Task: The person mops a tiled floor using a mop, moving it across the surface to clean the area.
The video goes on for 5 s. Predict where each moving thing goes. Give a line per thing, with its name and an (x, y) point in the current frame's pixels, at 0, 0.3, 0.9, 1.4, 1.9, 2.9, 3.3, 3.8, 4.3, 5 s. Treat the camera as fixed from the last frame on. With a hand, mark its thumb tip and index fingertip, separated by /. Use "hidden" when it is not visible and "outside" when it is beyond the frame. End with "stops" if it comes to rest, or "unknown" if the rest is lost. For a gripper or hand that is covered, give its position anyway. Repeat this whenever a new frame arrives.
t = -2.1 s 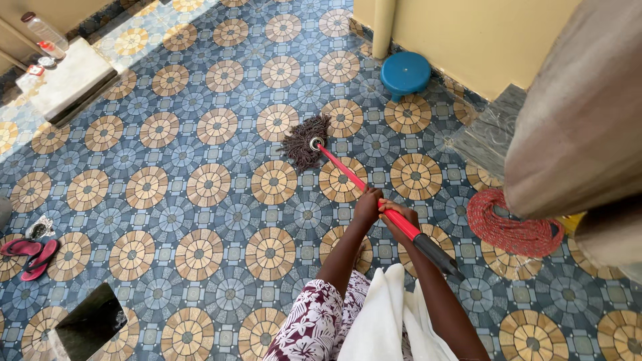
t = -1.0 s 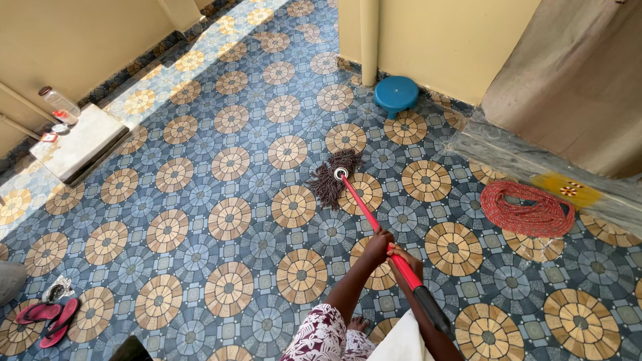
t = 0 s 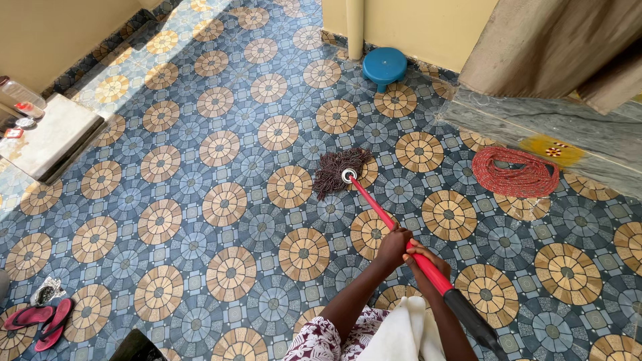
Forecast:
red-handled string mop: (386, 220) (405, 238) (436, 249) (436, 205) (446, 226) (443, 218) (426, 196) (446, 221) (438, 199) (436, 179)
left hand: (410, 250)/(410, 242) (430, 271)/(431, 264) (453, 274)/(455, 269) (457, 236)/(455, 233) (466, 265)/(465, 258) (468, 266)/(465, 257) (442, 231)/(442, 226) (470, 267)/(469, 258) (452, 240)/(452, 233) (450, 222)/(453, 215)
right hand: (406, 256)/(409, 250) (429, 285)/(431, 276) (449, 297)/(453, 290) (450, 253)/(452, 248) (471, 275)/(476, 266) (471, 273)/(473, 264) (436, 244)/(437, 236) (470, 283)/(472, 272) (447, 251)/(451, 242) (446, 220)/(453, 213)

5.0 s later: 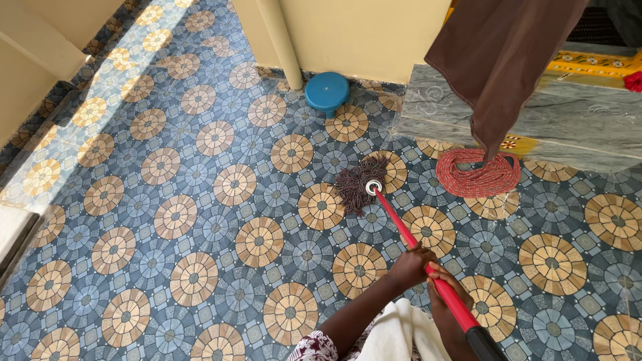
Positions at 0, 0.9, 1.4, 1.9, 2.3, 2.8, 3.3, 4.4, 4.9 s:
red-handled string mop: (405, 233) (389, 212) (390, 210) (382, 204) (413, 249) (479, 294) (424, 264) (328, 225) (351, 234)
left hand: (432, 272)/(433, 264) (417, 250)/(414, 245) (419, 253)/(414, 247) (409, 240)/(406, 236) (452, 288)/(445, 282) (565, 338)/(553, 327) (509, 297)/(502, 285) (383, 222)/(376, 223) (390, 230)/(384, 229)
right hand: (427, 282)/(432, 275) (407, 259)/(411, 253) (412, 263)/(414, 254) (402, 254)/(405, 247) (456, 306)/(458, 296) (588, 360)/(593, 350) (524, 298)/(528, 291) (392, 234)/(387, 219) (407, 237)/(402, 234)

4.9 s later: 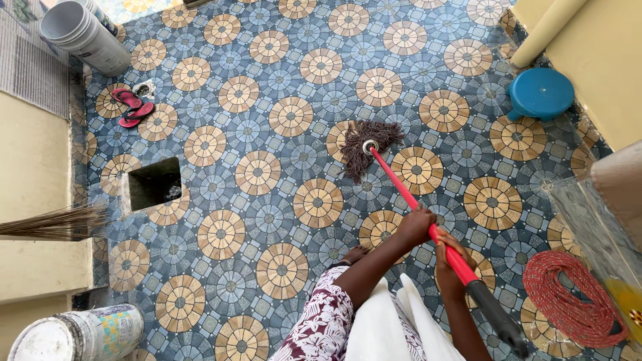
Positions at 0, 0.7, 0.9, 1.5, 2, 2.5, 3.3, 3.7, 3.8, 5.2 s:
red-handled string mop: (406, 195) (403, 183) (397, 168) (405, 176) (407, 175) (398, 171) (400, 190) (384, 171) (385, 174) (390, 171)
left hand: (435, 229)/(431, 223) (434, 220)/(426, 219) (425, 204)/(420, 202) (435, 210)/(429, 208) (433, 209)/(430, 206) (418, 208)/(418, 205) (423, 223)/(420, 216) (399, 209)/(398, 204) (402, 212)/(400, 206) (416, 211)/(410, 208)
right hand: (440, 244)/(440, 237) (430, 237)/(430, 230) (419, 223)/(420, 216) (436, 221)/(435, 214) (438, 221)/(439, 213) (417, 225)/(417, 218) (421, 232)/(422, 224) (395, 227)/(394, 220) (396, 229)/(395, 222) (408, 228)/(408, 222)

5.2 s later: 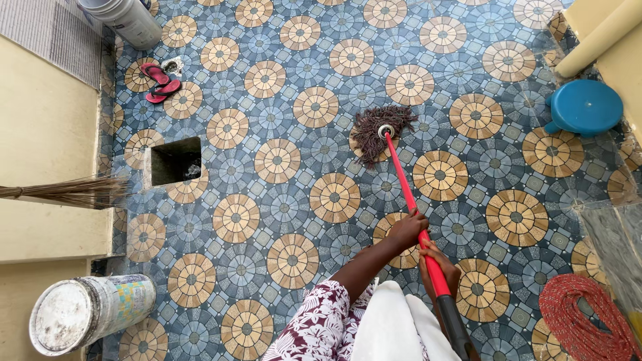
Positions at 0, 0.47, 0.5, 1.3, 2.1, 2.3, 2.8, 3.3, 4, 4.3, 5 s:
red-handled string mop: (406, 191) (400, 181) (400, 183) (400, 179) (386, 202) (393, 225) (389, 193) (399, 239) (407, 205) (414, 205) (403, 255)
left hand: (431, 234)/(425, 230) (422, 230)/(421, 223) (422, 234)/(421, 227) (422, 233)/(419, 226) (402, 253)/(400, 246) (417, 275)/(410, 267) (401, 245)/(397, 240) (414, 302)/(414, 292) (421, 260)/(417, 254) (419, 255)/(422, 249) (406, 315)/(407, 307)
right hand: (421, 257)/(421, 251) (415, 251)/(417, 241) (416, 255)/(418, 245) (410, 253)/(414, 246) (381, 274)/(386, 267) (395, 300)/(401, 290) (376, 267)/(381, 259) (405, 323)/(411, 319) (405, 281)/(412, 271) (407, 270)/(412, 264) (388, 342)/(394, 334)

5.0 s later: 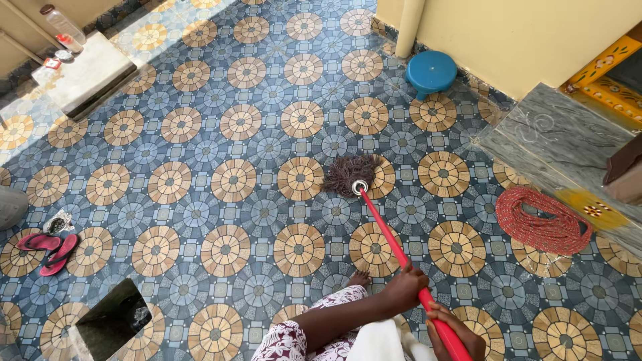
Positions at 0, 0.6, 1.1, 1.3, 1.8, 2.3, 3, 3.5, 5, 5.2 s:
red-handled string mop: (393, 243) (386, 244) (404, 290) (395, 262) (408, 295) (398, 263) (409, 289) (418, 298) (408, 253) (405, 251)
left hand: (427, 291)/(423, 284) (411, 284)/(410, 280) (429, 340)/(428, 334) (415, 308)/(413, 305) (424, 348)/(426, 341) (410, 310)/(408, 306) (420, 333)/(419, 328) (430, 343)/(430, 336) (430, 309)/(426, 302) (424, 306)/(421, 297)
right hand: (430, 322)/(430, 312) (405, 312)/(409, 305) outside (404, 338)/(410, 330) outside (390, 339)/(396, 329) outside outside (427, 334)/(434, 331) (425, 331)/(432, 326)

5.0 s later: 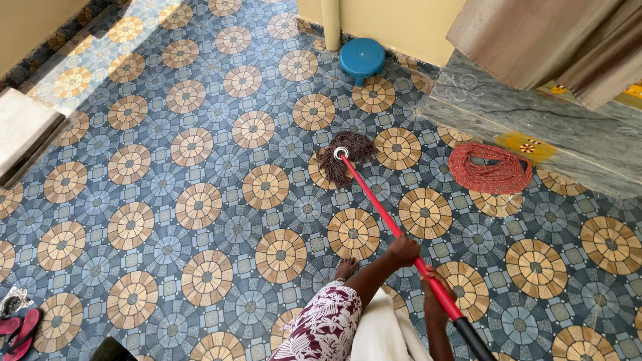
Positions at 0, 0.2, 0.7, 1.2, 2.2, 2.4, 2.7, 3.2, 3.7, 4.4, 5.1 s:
red-handled string mop: (384, 215) (381, 213) (384, 263) (378, 263) (325, 243) (304, 224) (295, 186) (265, 133) (222, 100) (186, 65) (176, 18)
left hand: (417, 258)/(412, 253) (411, 257)/(407, 250) (430, 315)/(426, 308) (413, 308)/(411, 302) (355, 333)/(366, 329) (332, 295)/(342, 290) (330, 228)/(329, 225) (298, 162)/(296, 160) (251, 123)/(249, 123) (216, 96)/(217, 93) (196, 46)/(197, 42)
right hand: (420, 276)/(424, 271) (417, 274)/(422, 268) (451, 333)/(457, 331) (434, 328)/(440, 327) (368, 316)/(373, 315) (344, 289)/(348, 288) (328, 237)/(331, 236) (282, 164)/(284, 160) (224, 121)/(224, 116) (178, 74)/(178, 76) (161, 15)/(163, 17)

